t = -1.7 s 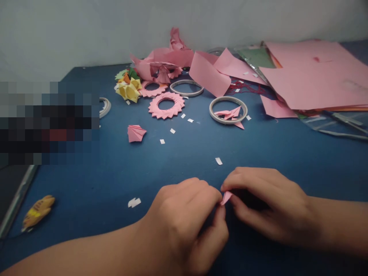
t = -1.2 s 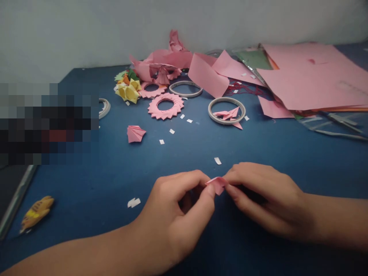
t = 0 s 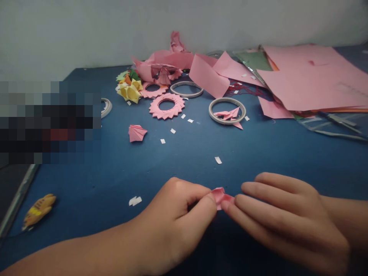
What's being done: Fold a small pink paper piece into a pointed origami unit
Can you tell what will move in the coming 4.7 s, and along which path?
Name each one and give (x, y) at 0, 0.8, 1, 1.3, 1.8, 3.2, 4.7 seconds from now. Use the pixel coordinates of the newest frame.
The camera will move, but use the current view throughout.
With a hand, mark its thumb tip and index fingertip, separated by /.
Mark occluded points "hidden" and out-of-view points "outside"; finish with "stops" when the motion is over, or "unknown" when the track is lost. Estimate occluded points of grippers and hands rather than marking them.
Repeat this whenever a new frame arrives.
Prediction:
pink origami paper piece: (221, 199) (212, 196) (210, 195) (213, 193) stops
thin white tape roll: (227, 111) (227, 111) (227, 111) (227, 111) (224, 111) (216, 165) (185, 123)
left hand: (221, 191)/(192, 223) (192, 168)/(179, 199) (142, 123)/(144, 142) (153, 120)/(156, 110) (174, 148)/(185, 138) (216, 174)/(212, 193) (184, 131)/(182, 154)
right hand: (237, 222)/(212, 210) (244, 212)/(213, 206) (227, 203)/(208, 199) (238, 192)/(213, 192) (223, 131)/(225, 114) (233, 160)/(216, 160) (230, 213)/(225, 222)

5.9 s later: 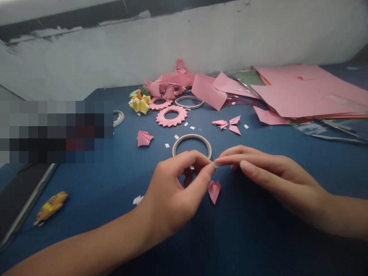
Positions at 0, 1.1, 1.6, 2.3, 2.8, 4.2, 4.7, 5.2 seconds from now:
pink origami paper piece: (214, 191) (214, 191) (214, 191) (214, 191) (214, 191) (214, 191) (214, 191) (216, 179)
small piece of double-sided tape: (214, 164) (222, 173) (221, 170) hidden hidden (232, 177) (225, 173) (220, 170)
white tape backing scrap: hidden hidden hidden hidden hidden (208, 170) (196, 159) (196, 159)
left hand: (210, 167)/(214, 179) (210, 168)/(215, 189) (222, 184)/(205, 208) (220, 187)/(211, 204) (217, 187)/(211, 203) (198, 170)/(195, 194) (206, 182)/(208, 192) (205, 170)/(214, 178)
right hand: (234, 168)/(210, 169) (222, 175)/(220, 185) (223, 172)/(222, 181) (239, 187)/(224, 196) (237, 186)/(223, 194) (238, 179)/(234, 184) (227, 180)/(207, 171) (235, 170)/(222, 173)

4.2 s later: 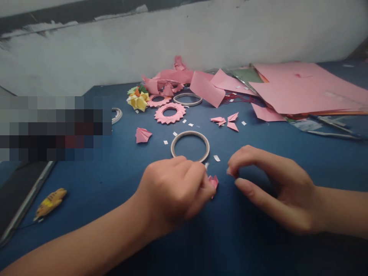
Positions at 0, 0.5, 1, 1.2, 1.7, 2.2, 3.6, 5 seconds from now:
pink origami paper piece: (213, 185) (213, 185) (213, 175) (219, 186) stops
small piece of double-sided tape: (229, 172) (223, 168) (217, 165) (217, 166) (215, 168) (213, 170) (207, 160) (220, 169)
white tape backing scrap: (206, 166) (195, 155) stops
left hand: (196, 165)/(193, 189) (204, 178)/(207, 187) (203, 166)/(212, 174) (209, 177)/(220, 181) (208, 171)/(225, 181) (210, 169)/(212, 171) (198, 158)/(203, 165) (207, 169)/(216, 175)
right hand: (235, 173)/(231, 179) (224, 175)/(205, 167) (233, 165)/(220, 168) (230, 171)/(227, 178) (234, 172)/(231, 188) (235, 175)/(209, 179) (232, 177)/(199, 159) (211, 172)/(220, 180)

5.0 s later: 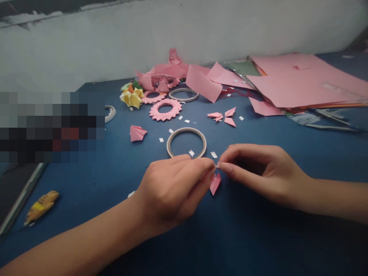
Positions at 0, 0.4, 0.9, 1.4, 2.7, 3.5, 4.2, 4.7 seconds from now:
pink origami paper piece: (215, 183) (215, 183) (213, 178) (216, 182) (219, 187) (217, 184) (217, 167) (217, 162)
small piece of double-sided tape: (217, 166) (216, 155) (215, 161) (217, 176) (220, 175) hidden hidden hidden
left hand: (203, 166)/(213, 172) (204, 169)/(207, 172) (202, 167)/(213, 181) (223, 183)/(220, 180) (209, 171)/(218, 187) (200, 174)/(210, 184) (201, 167)/(210, 176) (199, 163)/(212, 163)
right hand: (206, 170)/(217, 178) (221, 153)/(215, 161) (230, 177)/(212, 167) (230, 196)/(217, 179) (247, 182)/(218, 173) (234, 195)/(212, 183) (222, 171)/(220, 185) (223, 167)/(221, 182)

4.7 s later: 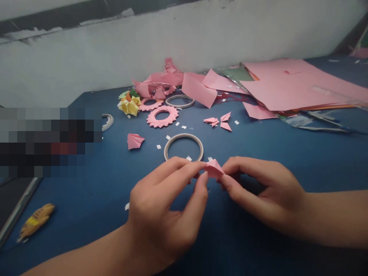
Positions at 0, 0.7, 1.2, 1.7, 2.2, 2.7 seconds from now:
pink origami paper piece: (214, 169) (217, 170) (209, 169) (209, 177) (211, 179) (216, 186)
folded pink pointed unit: (226, 126) (226, 126) (226, 126) (224, 127) (222, 125) (216, 140)
left hand: (196, 171)/(209, 170) (205, 179)/(219, 176) (195, 165)/(204, 171) (197, 171)/(205, 182) (193, 176)/(207, 179) (205, 176)/(214, 188)
right hand: (221, 173)/(219, 189) (218, 172)/(222, 191) (213, 166)/(214, 177) (222, 129)/(220, 131) (220, 126)/(216, 124) (212, 139)/(210, 147)

